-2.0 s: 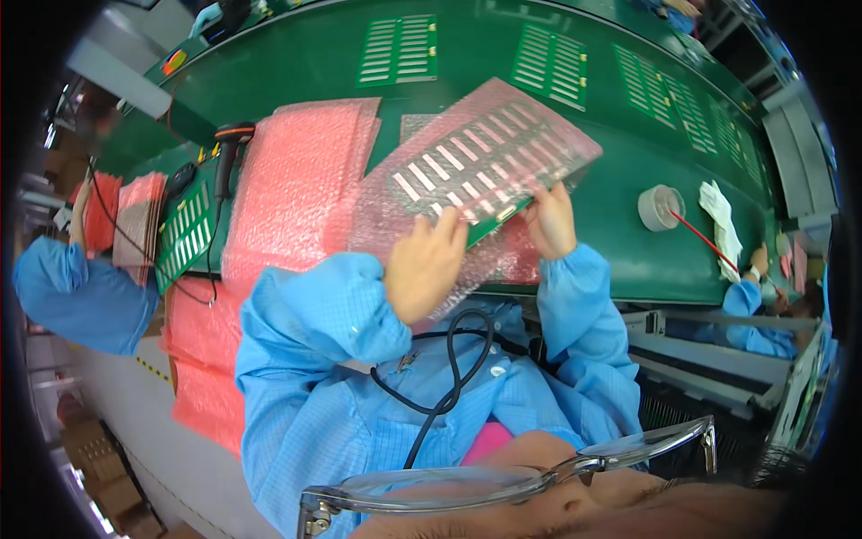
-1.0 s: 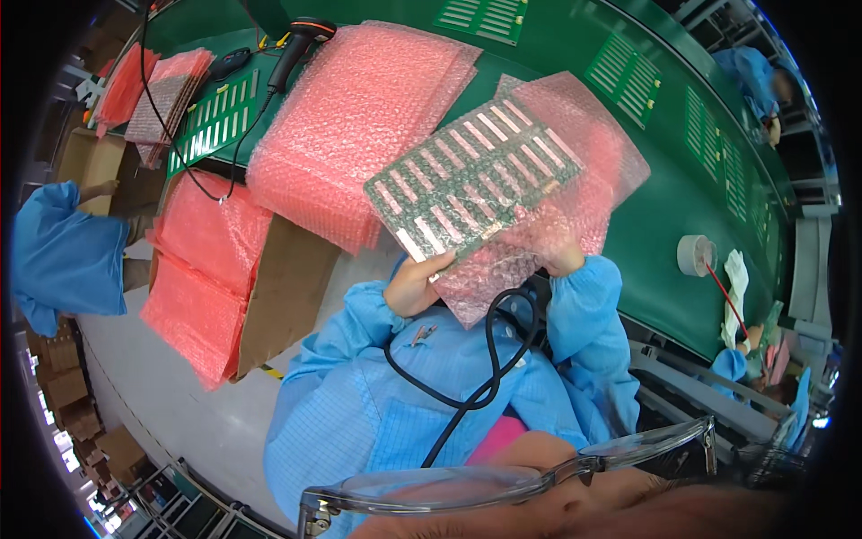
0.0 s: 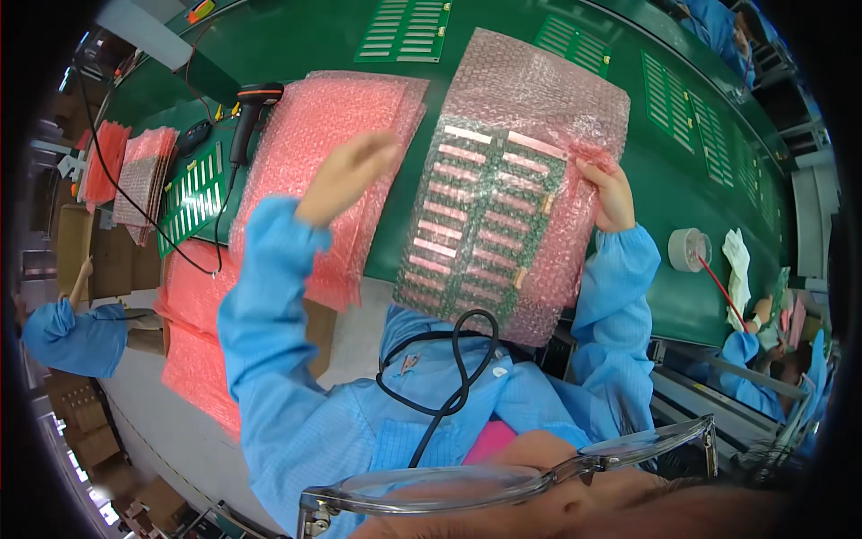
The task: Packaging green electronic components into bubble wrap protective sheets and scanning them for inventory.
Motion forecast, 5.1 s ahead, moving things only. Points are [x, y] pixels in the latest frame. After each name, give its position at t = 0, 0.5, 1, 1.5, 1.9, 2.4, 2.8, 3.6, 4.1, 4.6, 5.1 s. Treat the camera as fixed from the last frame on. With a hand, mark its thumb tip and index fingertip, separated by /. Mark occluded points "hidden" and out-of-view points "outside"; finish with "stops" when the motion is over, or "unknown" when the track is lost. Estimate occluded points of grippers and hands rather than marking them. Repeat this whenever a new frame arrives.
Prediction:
pink bubble wrap bag: [512, 189] [497, 211] [500, 208] [512, 199] [506, 208] stops
green slotted circuit board: [404, 30] [404, 30] [404, 30] [404, 30] [364, 18] outside [482, 17] [606, 132] [586, 186] [579, 212] [604, 247]
pink bubble wrap bag: hidden hidden hidden hidden hidden hidden [325, 139] [353, 85] [451, 168] [457, 160] [456, 154]
left hand: [398, 167]/[405, 163] [433, 136]/[443, 146] [437, 178]/[435, 142] [455, 158]/[444, 126] [402, 45]/[377, 28] [362, 29]/[361, 30] [453, 62]/[453, 53] [257, 56]/[285, 42] [413, 89]/[398, 74] [501, 170]/[491, 165] [492, 166]/[534, 148]
right hand: [581, 161]/[574, 147] [590, 185]/[581, 177] [556, 211]/[555, 186] [567, 178]/[569, 159] [605, 171]/[625, 143] [582, 140]/[584, 125] [463, 31]/[466, 31] [642, 161]/[639, 142] [614, 204]/[607, 182] [628, 260]/[598, 217] [664, 268]/[635, 227]

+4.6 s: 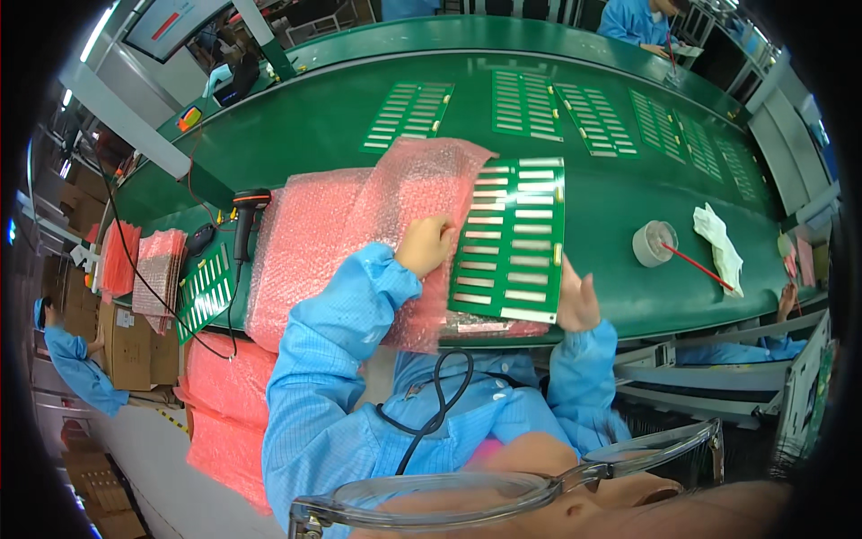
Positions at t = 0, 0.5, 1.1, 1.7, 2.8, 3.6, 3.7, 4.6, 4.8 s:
green slotted circuit board: [509, 240] [535, 265] [564, 226] [582, 253] [539, 268] [422, 273] [412, 287] [392, 304] [396, 293]
pink bubble wrap bag: [418, 229] [410, 223] [440, 212] [442, 242] [441, 240] [452, 259] [448, 262] [443, 282] [446, 278]
left hand: [456, 229]/[449, 228] [443, 226]/[470, 202] [492, 242]/[496, 221] [464, 232]/[469, 191] [442, 260]/[455, 210] [494, 273]/[503, 239] [453, 247]/[472, 226] [381, 243]/[395, 248] [387, 240]/[395, 237]
right hand: [579, 270]/[546, 244] [619, 265]/[583, 241] [567, 245]/[570, 228] [648, 249]/[634, 236] [556, 196]/[541, 197] [474, 263]/[454, 274] [463, 284]/[453, 285] [482, 316]/[483, 312] [530, 241]/[527, 240]

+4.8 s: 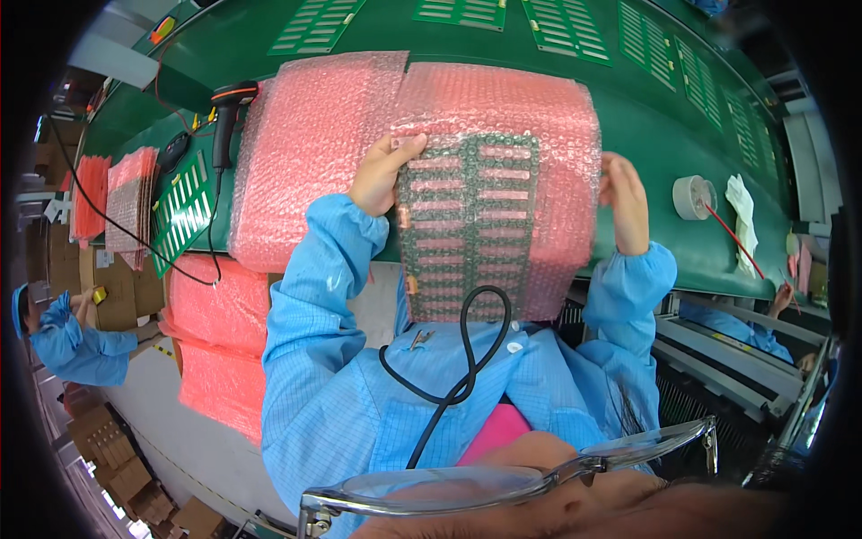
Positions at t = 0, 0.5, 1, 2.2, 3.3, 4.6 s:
green slotted circuit board: [467, 226] [465, 224] [476, 232] [447, 81] [480, 160] [470, 161]
pink bubble wrap bag: [496, 195] [494, 187] [516, 203] [495, 95] [493, 159] [471, 160]
left hand: [421, 138]/[429, 135] [417, 148]/[425, 138] [401, 184]/[404, 186] [343, 150]/[351, 118] [425, 161]/[454, 149] [434, 139]/[435, 136]
right hand: [601, 170]/[591, 166] [571, 152]/[564, 141] [583, 179]/[569, 175] [618, 178]/[617, 155] [566, 153]/[553, 138] [557, 182]/[554, 169]

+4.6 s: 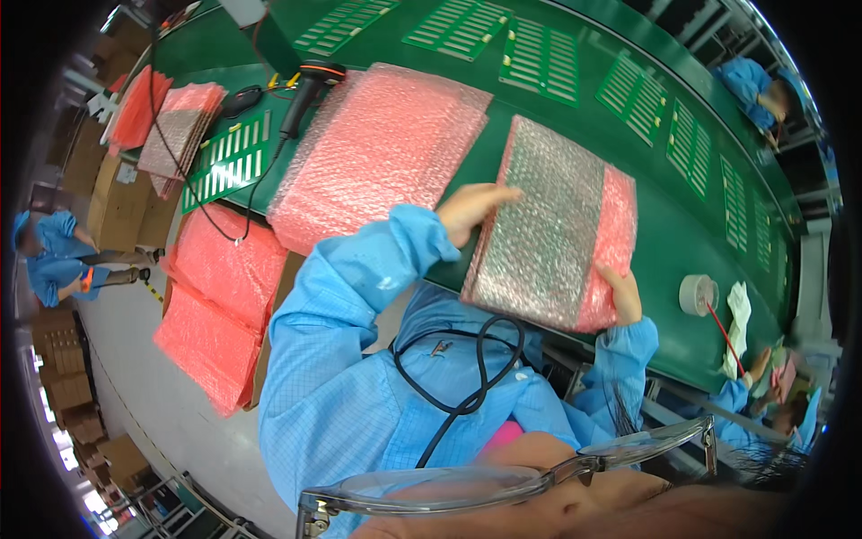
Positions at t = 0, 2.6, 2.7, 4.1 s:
pink bubble wrap bag: [552, 226] [170, 113] stops
stack of bubble-wrapped boards: [548, 239] [178, 128] stops
green slotted circuit board: [541, 61] [541, 61] [541, 61] [495, 40]
left hand: [518, 193]/[515, 189] outside outside [476, 37]/[463, 42]
right hand: [601, 264]/[600, 251] [454, 206]/[459, 206] [458, 205]/[463, 204] [531, 52]/[540, 60]

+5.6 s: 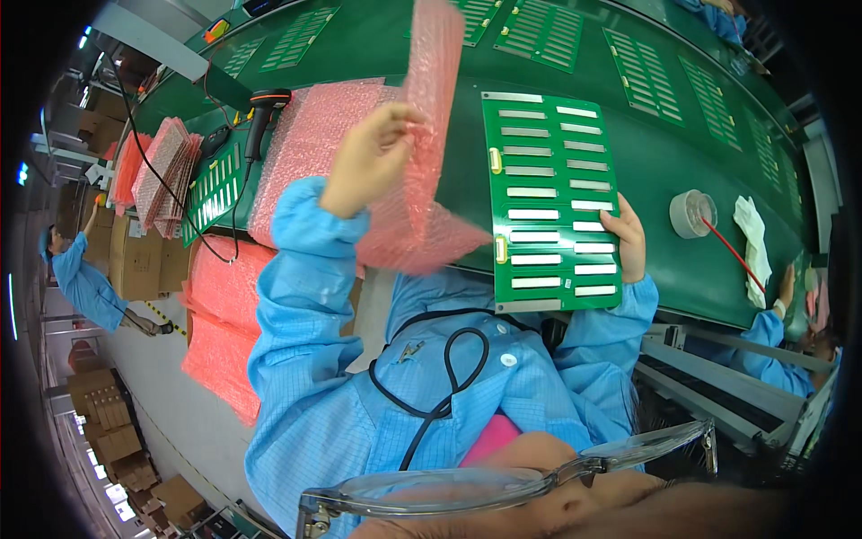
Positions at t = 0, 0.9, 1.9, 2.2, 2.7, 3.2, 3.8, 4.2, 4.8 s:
green slotted circuit board: [552, 202] [588, 201] [539, 206] [487, 144] [511, 136] [441, 175] [431, 192] [436, 196] [444, 196]
pink bubble wrap bag: [420, 162] [439, 146] [450, 133] [465, 122] [462, 142] [469, 163] [467, 182] [472, 185] [478, 183]
left hand: [407, 136]/[413, 115] [459, 208]/[455, 202] [454, 168]/[470, 158] [491, 184]/[506, 160] [432, 224]/[461, 174] [488, 266]/[499, 212] [398, 253]/[416, 267] [412, 254]/[435, 269] [412, 256]/[435, 276]
right hand: [605, 213]/[596, 186] [630, 229]/[627, 209] [580, 202]/[571, 178] [524, 145]/[524, 127] [549, 136]/[548, 122] [496, 206]/[475, 203] [474, 227]/[485, 216] [483, 224]/[495, 210] [493, 223]/[504, 210]

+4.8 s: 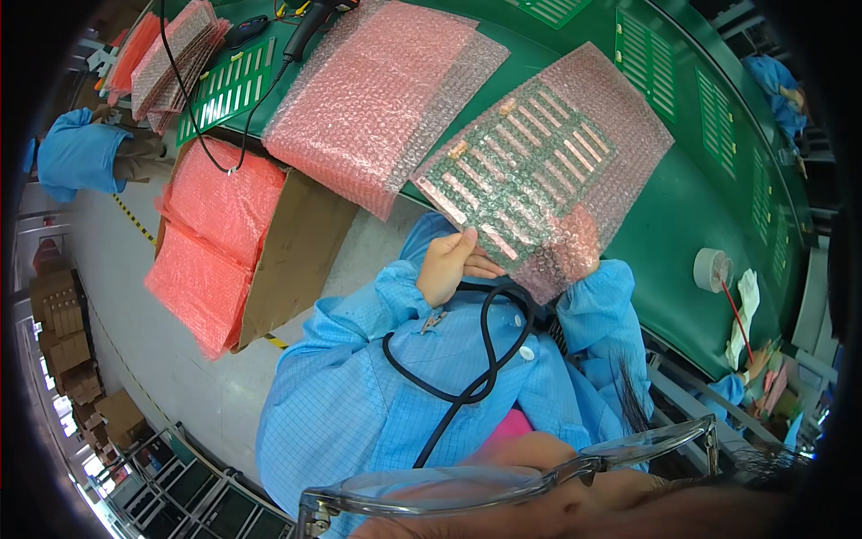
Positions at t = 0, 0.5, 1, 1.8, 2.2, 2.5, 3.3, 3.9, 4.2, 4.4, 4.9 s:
pink bubble wrap bag: [545, 168] [541, 170] [541, 163] [558, 168] [536, 185] stops
green slotted circuit board: [646, 62] [646, 62] [646, 62] [646, 62] [646, 62] [646, 62] [587, 13] outside [600, 111] [567, 145] [568, 160]
pink bubble wrap bag: [377, 101] [377, 101] [377, 101] [377, 101] [377, 101] [377, 101] [386, 63] [374, 72] [380, 55] [393, 65] [506, 8]
left hand: [470, 227]/[484, 253] [481, 236]/[498, 255] [499, 76]/[489, 72] [525, 72]/[533, 73] [516, 141]/[547, 119] [456, 132]/[461, 97] [399, 72]/[397, 68] [393, 52]/[390, 66] [402, 24]/[398, 30] [422, 33]/[416, 2] outside
right hand: [552, 215]/[560, 204] [555, 222]/[554, 207] [633, 130]/[631, 135] [634, 150]/[633, 141] [602, 136]/[597, 107] [541, 34]/[551, 38] outside [591, 2]/outside [650, 114]/[651, 95] [623, 161]/[632, 146] [611, 179]/[607, 164]

